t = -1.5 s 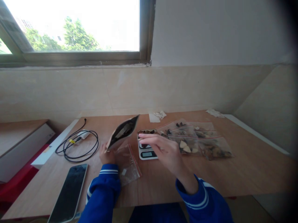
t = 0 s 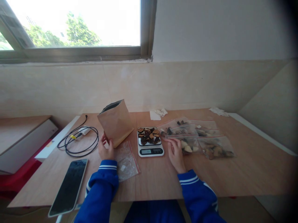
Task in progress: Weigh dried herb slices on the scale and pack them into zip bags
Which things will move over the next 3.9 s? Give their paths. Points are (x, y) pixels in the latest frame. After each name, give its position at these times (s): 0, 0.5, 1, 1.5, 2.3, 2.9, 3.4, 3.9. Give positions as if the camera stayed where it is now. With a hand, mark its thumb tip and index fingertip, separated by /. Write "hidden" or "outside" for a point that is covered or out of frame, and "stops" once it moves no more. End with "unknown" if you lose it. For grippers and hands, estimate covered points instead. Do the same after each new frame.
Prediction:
left hand: (111, 140)/(104, 134) (110, 142)/(101, 135) (110, 142)/(103, 135) (113, 147)/(114, 144) (117, 141)/(106, 134) (116, 142)/(111, 135) stops
right hand: (170, 145)/(166, 140) (168, 140)/(162, 135) (166, 139)/(160, 134) (171, 138)/(165, 135) (159, 135)/(161, 136) (163, 135)/(161, 135) (163, 137)/(157, 134) (165, 128)/(159, 123)

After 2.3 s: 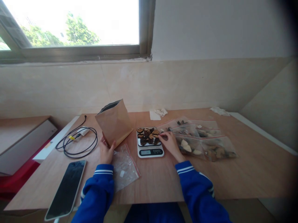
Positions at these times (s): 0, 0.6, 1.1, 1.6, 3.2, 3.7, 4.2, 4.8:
kraft paper pouch with red label: (115, 124) (116, 125) (118, 128) (120, 127) (125, 147) (124, 146) (121, 141) (113, 126)
left hand: (115, 142)/(105, 135) (115, 142)/(109, 135) (115, 142)/(110, 138) (113, 142)/(109, 137) (104, 146)/(105, 140) (102, 145)/(105, 140) (104, 145)/(105, 140) (112, 143)/(109, 141)
right hand: (159, 136)/(160, 136) (163, 136)/(160, 135) (163, 138)/(156, 134) (165, 129)/(158, 123) unknown

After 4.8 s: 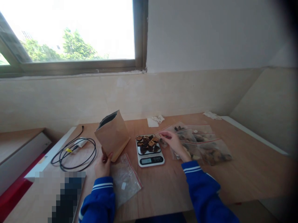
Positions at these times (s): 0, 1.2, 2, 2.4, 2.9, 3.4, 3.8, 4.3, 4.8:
left hand: (112, 154)/(109, 152) (112, 154)/(108, 153) (110, 153)/(101, 150) (108, 158)/(106, 156) (129, 177)/(127, 165) (127, 174)/(127, 163) (125, 175)/(126, 163) (119, 173)/(117, 164) (114, 151)/(103, 143)
right hand: (160, 136)/(159, 134) (165, 141)/(160, 137) (166, 143)/(160, 139) (165, 143)/(160, 138) (167, 141)/(162, 136) (167, 140)/(164, 138) (161, 140)/(158, 138) (155, 143)/(155, 142) (157, 138)/(157, 139)

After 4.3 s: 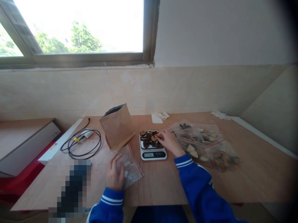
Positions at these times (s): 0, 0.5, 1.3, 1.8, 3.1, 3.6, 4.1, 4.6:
kraft paper pouch with red label: (118, 127) (118, 127) (125, 132) (118, 128) (122, 132) (122, 125) (127, 133) (123, 135)
dried herb slice with dark rind: (157, 136) (159, 133) (146, 124) stops
left hand: (122, 163)/(121, 155) (118, 143)/(107, 135) (117, 145)/(114, 140) (113, 144)/(108, 138) (127, 160)/(122, 153) (121, 134)/(114, 130) (117, 140)/(114, 133) (111, 144)/(110, 137)
right hand: (158, 138)/(159, 137) (160, 133)/(160, 134) (131, 117)/(129, 118) (164, 123)/(159, 123) (171, 156)/(171, 152) (180, 156)/(175, 155) (154, 148)/(145, 138) (135, 145)/(134, 146)

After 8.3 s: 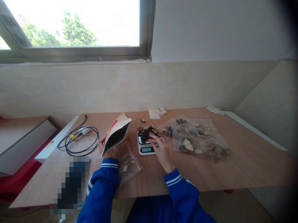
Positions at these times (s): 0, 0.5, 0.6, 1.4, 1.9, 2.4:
kraft paper pouch with red label: (116, 133) (119, 133) (119, 133) (122, 134) (122, 134) (125, 134)
left hand: (111, 138)/(108, 138) (111, 138)/(107, 137) (112, 138)/(107, 137) (114, 139)/(109, 136) (115, 139)/(110, 136) (118, 141)/(113, 136)
right hand: (152, 141)/(150, 136) (157, 142)/(152, 136) (160, 142)/(155, 136) (154, 144)/(150, 140) (152, 142)/(151, 141) (143, 143)/(138, 141)

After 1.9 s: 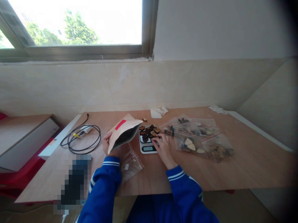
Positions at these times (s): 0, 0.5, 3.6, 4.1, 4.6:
kraft paper pouch with red label: (124, 133) (127, 133) (117, 129) (121, 130) (122, 130)
left hand: (116, 137)/(111, 135) (120, 139)/(114, 135) (106, 138)/(109, 140) (108, 138)/(111, 139) (113, 139)/(112, 139)
right hand: (154, 141)/(152, 140) (145, 142)/(140, 139) unknown

